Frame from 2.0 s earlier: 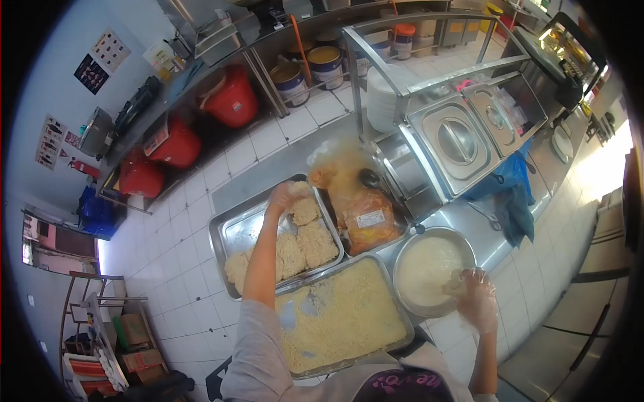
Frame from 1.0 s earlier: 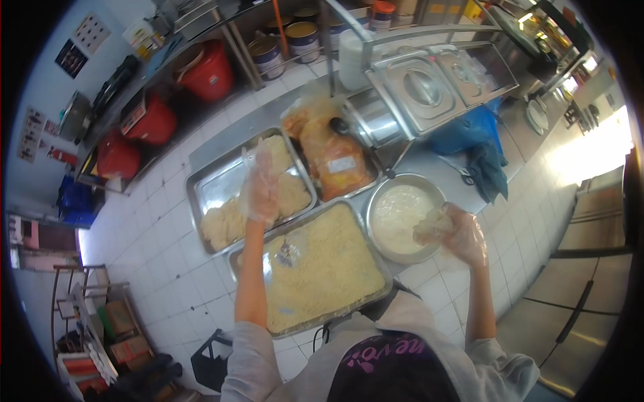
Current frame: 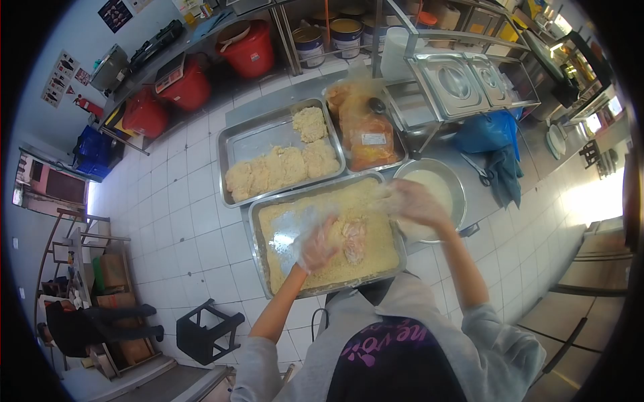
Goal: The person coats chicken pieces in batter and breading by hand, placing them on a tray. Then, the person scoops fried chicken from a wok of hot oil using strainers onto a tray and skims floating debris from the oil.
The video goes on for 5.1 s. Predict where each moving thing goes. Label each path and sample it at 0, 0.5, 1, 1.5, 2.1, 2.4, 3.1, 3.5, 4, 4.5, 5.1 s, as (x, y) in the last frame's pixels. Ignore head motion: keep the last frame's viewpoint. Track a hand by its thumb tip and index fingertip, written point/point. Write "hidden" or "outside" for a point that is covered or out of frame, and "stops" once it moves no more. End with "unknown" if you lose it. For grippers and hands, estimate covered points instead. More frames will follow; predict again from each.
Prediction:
breaded chicken piece: (353, 241) (353, 241) (353, 241) (360, 228) (363, 241) (363, 241) (357, 222) (348, 234) stops
left hand: (339, 244)/(330, 214) (340, 253)/(332, 234) (362, 230)/(351, 214) (382, 226)/(364, 200) (379, 214)/(372, 196) (363, 233)/(359, 216) (381, 213)/(371, 184) (413, 220)/(403, 209) (450, 243)/(448, 233) (458, 244)/(456, 238) (395, 228)/(390, 221)
right hand: (388, 200)/(386, 190) (442, 200)/(441, 190) (441, 191)/(440, 182) (452, 193)/(447, 188) (459, 201)/(451, 194) (456, 200)/(448, 192) (455, 197)/(450, 185) (442, 194)/(443, 192) (453, 180)/(443, 178) (453, 177)/(441, 176) (438, 201)/(439, 194)

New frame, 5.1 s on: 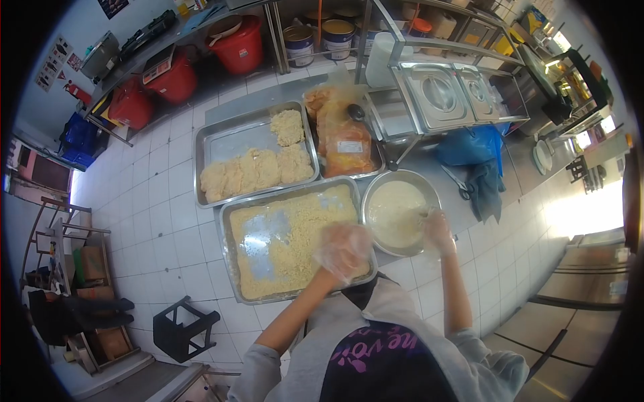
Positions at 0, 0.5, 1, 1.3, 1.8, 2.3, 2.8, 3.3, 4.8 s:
breaded chicken piece: (320, 244) (329, 228) (331, 223) (331, 224) (329, 224) (327, 226) (323, 230) (321, 229) (297, 244)
left hand: (366, 240)/(361, 233) (357, 230)/(345, 201) (346, 203)/(344, 194) (346, 207)/(343, 200) (344, 211)/(336, 197) (342, 210)/(337, 199) (333, 222)/(331, 210) (329, 219)/(327, 207) (330, 256)/(318, 235)
right hand: (413, 214)/(415, 207) (409, 224)/(408, 214) (420, 215)/(420, 205) (430, 208)/(418, 197) (403, 208)/(404, 192) (404, 209)/(403, 195) (413, 207)/(417, 196) (411, 206)/(407, 192) (412, 212)/(413, 208)

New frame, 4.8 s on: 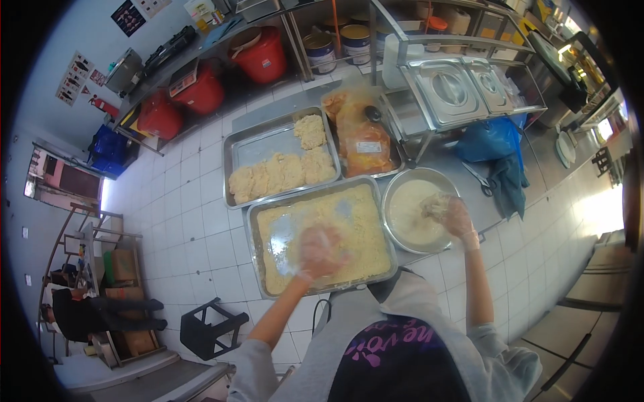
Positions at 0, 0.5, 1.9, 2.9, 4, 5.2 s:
breaded chicken piece: (319, 241) (310, 232) (322, 221) (318, 225) (310, 228) (310, 228)
left hand: (350, 253)/(339, 232) (357, 237)/(352, 227) (342, 228)/(352, 204) (331, 221)/(339, 208) (340, 208)/(345, 208) (354, 238)/(352, 235)
right hand: (431, 209)/(433, 205) (427, 210)/(429, 201) (441, 209)/(437, 197) (429, 224)/(434, 210) (440, 202)/(434, 194) (435, 214)/(434, 201)

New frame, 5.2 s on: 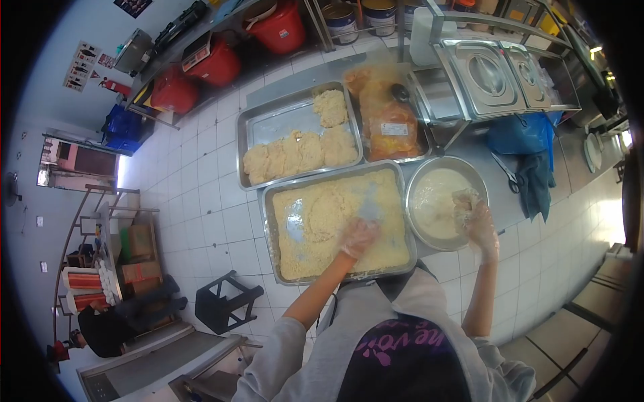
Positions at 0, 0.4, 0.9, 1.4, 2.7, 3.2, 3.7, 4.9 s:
breaded chicken piece: (325, 216) (324, 212) (348, 210) (330, 207) (310, 224) (297, 192) (311, 119) (311, 114)
battered chicken piece: (463, 208) (459, 206) (460, 216) (461, 219) (457, 212) (466, 209) (458, 221) (467, 211)
left hand: (374, 226)/(372, 223) (331, 216)/(339, 208) (373, 224)/(379, 195) (348, 203)/(351, 184) (326, 227)/(315, 204) (290, 182)/(286, 170) (319, 106)/(310, 107) (295, 124)/(308, 114)
right hand: (461, 210)/(461, 196) (461, 208)/(460, 196) (457, 220)/(455, 201) (463, 224)/(461, 207) (461, 205)/(463, 198) (466, 214)/(469, 200) (450, 213)/(466, 207) (465, 206)/(470, 199)

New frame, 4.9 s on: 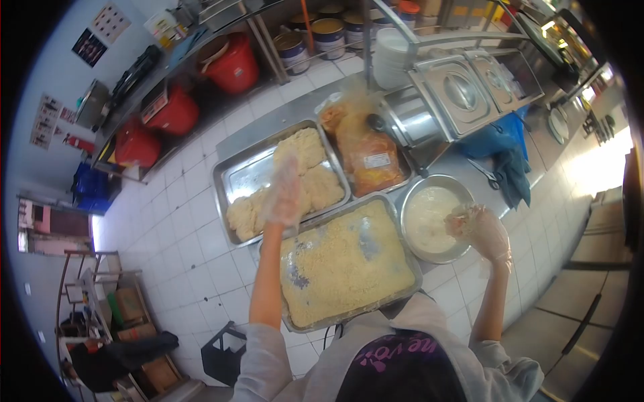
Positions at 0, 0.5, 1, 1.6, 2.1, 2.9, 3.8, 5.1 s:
battered chicken piece: (459, 222) (450, 216) (451, 213) (452, 216) (466, 204) (362, 266) (359, 262) (359, 262)
steel tray of breading: (344, 264) (344, 264) (334, 269) (328, 283) (340, 265) stops
left hand: (277, 173)/(290, 161) (324, 265)/(330, 256) (271, 292)/(263, 297) (260, 308)/(249, 314) (277, 294)/(269, 294) (279, 289)/(271, 291) (350, 287)/(340, 266) (353, 294)/(341, 270)
right hand: (460, 221)/(463, 213) (453, 217)/(452, 208) (455, 210)/(460, 201) (455, 222)/(455, 212) (471, 197)/(466, 199) (361, 241)/(357, 235) (463, 218)/(461, 206) (437, 224)/(430, 216)

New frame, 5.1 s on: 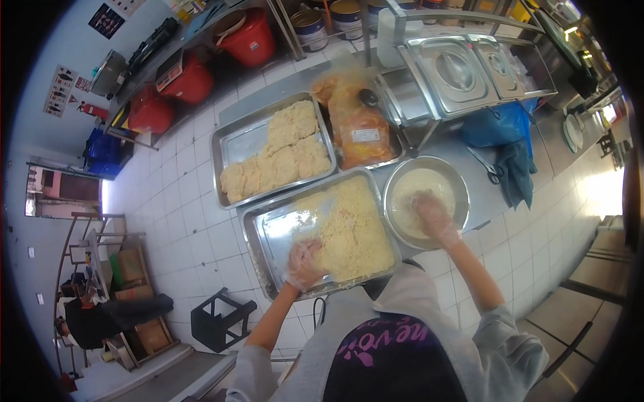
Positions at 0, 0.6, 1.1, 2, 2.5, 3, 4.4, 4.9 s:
battered chicken piece: (341, 235) (341, 235) (348, 226) (352, 217) (353, 211) (342, 219) (330, 237) (318, 229)
left hand: (329, 267)/(319, 241) (342, 226)/(330, 210) (374, 226)/(360, 193) (371, 214)/(362, 182) (370, 206)/(358, 176) (353, 208)/(337, 191) (354, 224)/(341, 217) (321, 251)/(312, 238)
right hand: (423, 208)/(416, 198) (412, 213)/(414, 201) (418, 220)/(414, 207) (428, 199)/(424, 193) (423, 210)/(419, 189) (426, 200)/(429, 187) (431, 211)/(433, 196) (442, 207)/(445, 198)

